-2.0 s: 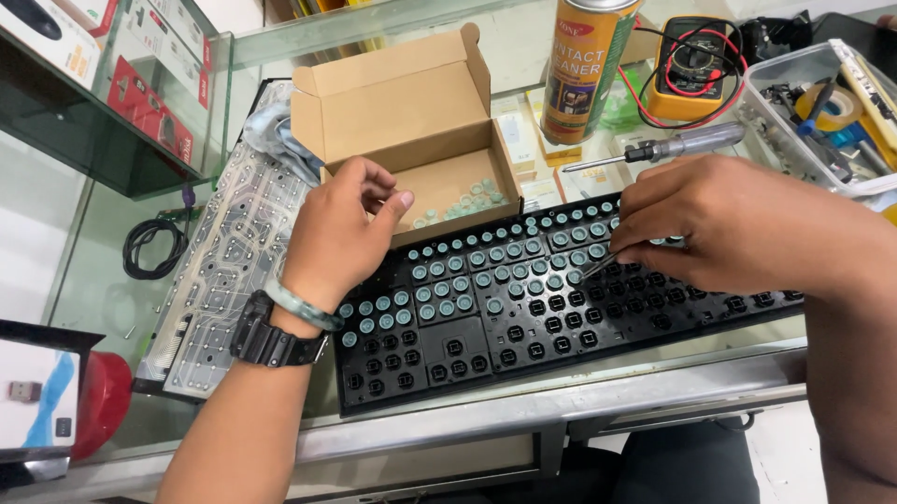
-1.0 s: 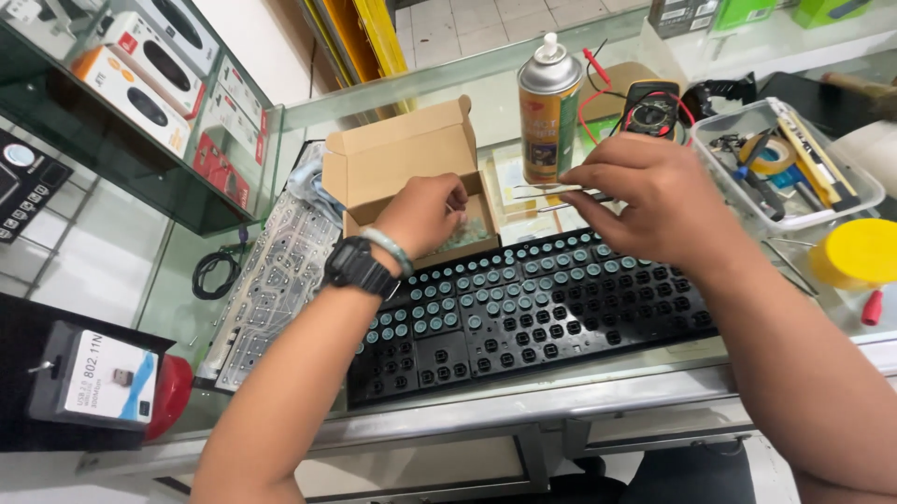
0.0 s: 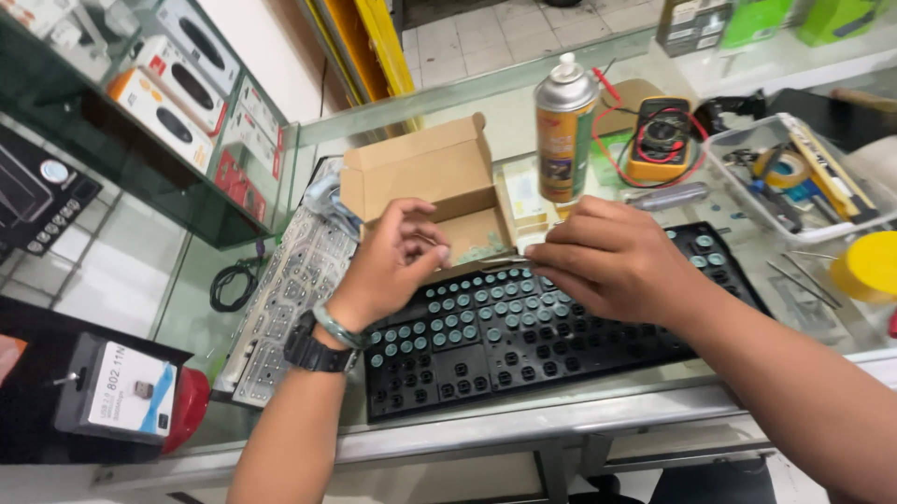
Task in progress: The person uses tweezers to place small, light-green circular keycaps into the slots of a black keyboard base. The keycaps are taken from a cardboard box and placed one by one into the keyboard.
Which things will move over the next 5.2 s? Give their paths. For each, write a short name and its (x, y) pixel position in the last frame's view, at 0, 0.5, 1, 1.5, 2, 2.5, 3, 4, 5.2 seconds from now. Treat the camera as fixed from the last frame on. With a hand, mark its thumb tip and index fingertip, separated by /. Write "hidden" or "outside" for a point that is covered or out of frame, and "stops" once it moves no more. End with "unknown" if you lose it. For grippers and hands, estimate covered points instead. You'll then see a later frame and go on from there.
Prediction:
metal tweezers: (509, 259) (492, 269) (495, 272) (530, 256) hidden hidden hidden (588, 291) (587, 281)
light-green circular keycap: hidden (472, 270) (475, 276) (508, 262) hidden hidden hidden (576, 304) (576, 305)
left hand: (441, 251)/(432, 206) (456, 267)/(452, 211) (462, 274)/(458, 219) (447, 255)/(443, 215) (437, 253)/(436, 230) (444, 258)/(442, 238) (444, 258)/(442, 240) (446, 262)/(443, 243) (449, 265)/(445, 246)
right hand: (534, 263)/(529, 262) (515, 273)/(510, 260) (513, 276)/(511, 265) (547, 258)/(549, 254) (615, 284)/(652, 300) (605, 293)/(641, 312) (607, 289)/(625, 294) (603, 286)/(638, 292) (606, 272)/(606, 272)

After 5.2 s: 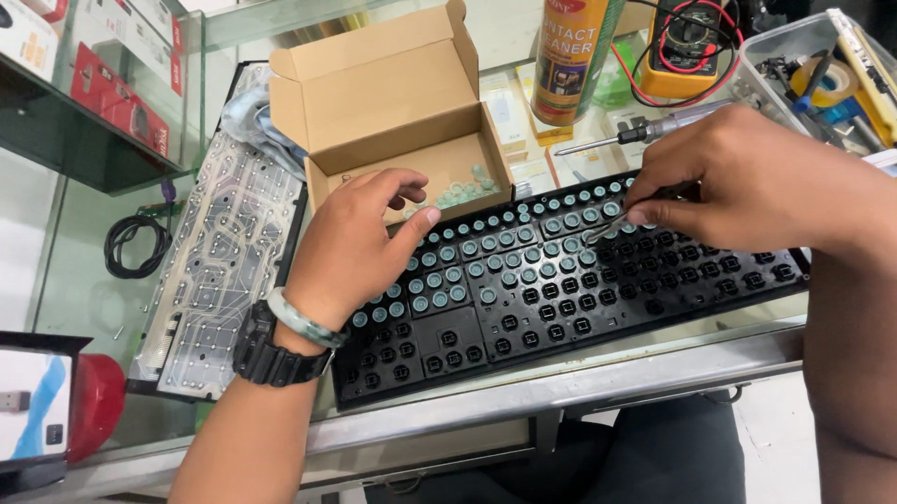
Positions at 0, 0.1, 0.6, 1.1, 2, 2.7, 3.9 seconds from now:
metal tweezers: (608, 230) (607, 229) (608, 231) (609, 234) (613, 234) (594, 130) (571, 173)
left hand: (433, 213)/(425, 187) (431, 213)/(425, 187) (434, 216)/(425, 188) (434, 215)/(425, 187) (432, 214)/(426, 189) (452, 190)/(455, 172) (394, 172)/(404, 123)
right hand: (635, 219)/(632, 218) (632, 221)/(631, 218) (630, 221)/(631, 222) (627, 222)/(633, 223) (635, 223)/(635, 220) (623, 127)/(627, 115) (596, 182)/(590, 173)

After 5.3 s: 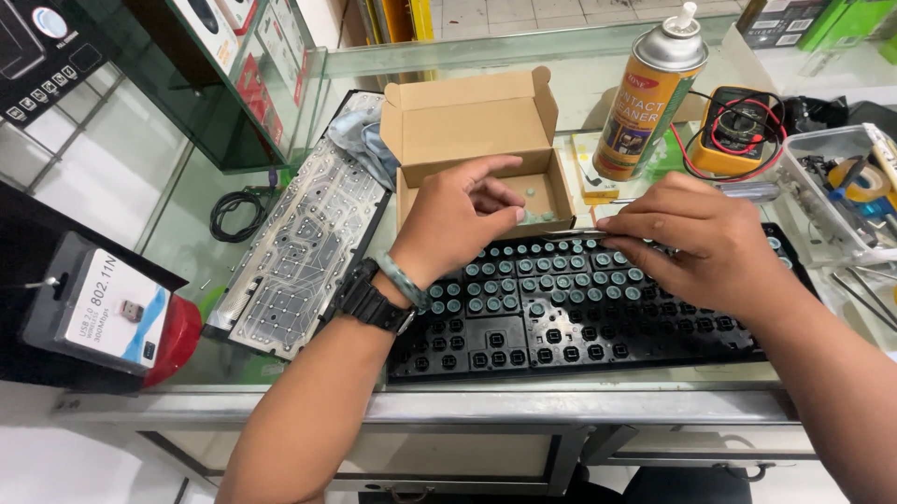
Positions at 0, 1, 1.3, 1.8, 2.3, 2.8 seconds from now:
metal tweezers: (577, 231) (575, 236) (586, 232) (606, 228) (697, 237) (686, 271)
light-green circular keycap: (523, 214) (538, 237) (550, 227) (565, 229) (653, 245) (650, 282)
left hand: (520, 214)/(523, 164) (533, 233)/(547, 186) (523, 216)/(533, 185) (470, 206)/(481, 197) (485, 221)/(483, 226) (484, 222)/(485, 223)
right hand: (605, 245)/(601, 228) (598, 246)/(594, 231) (609, 236)/(612, 224) (630, 229)/(625, 222) (732, 237)/(717, 222) (716, 270)/(700, 265)

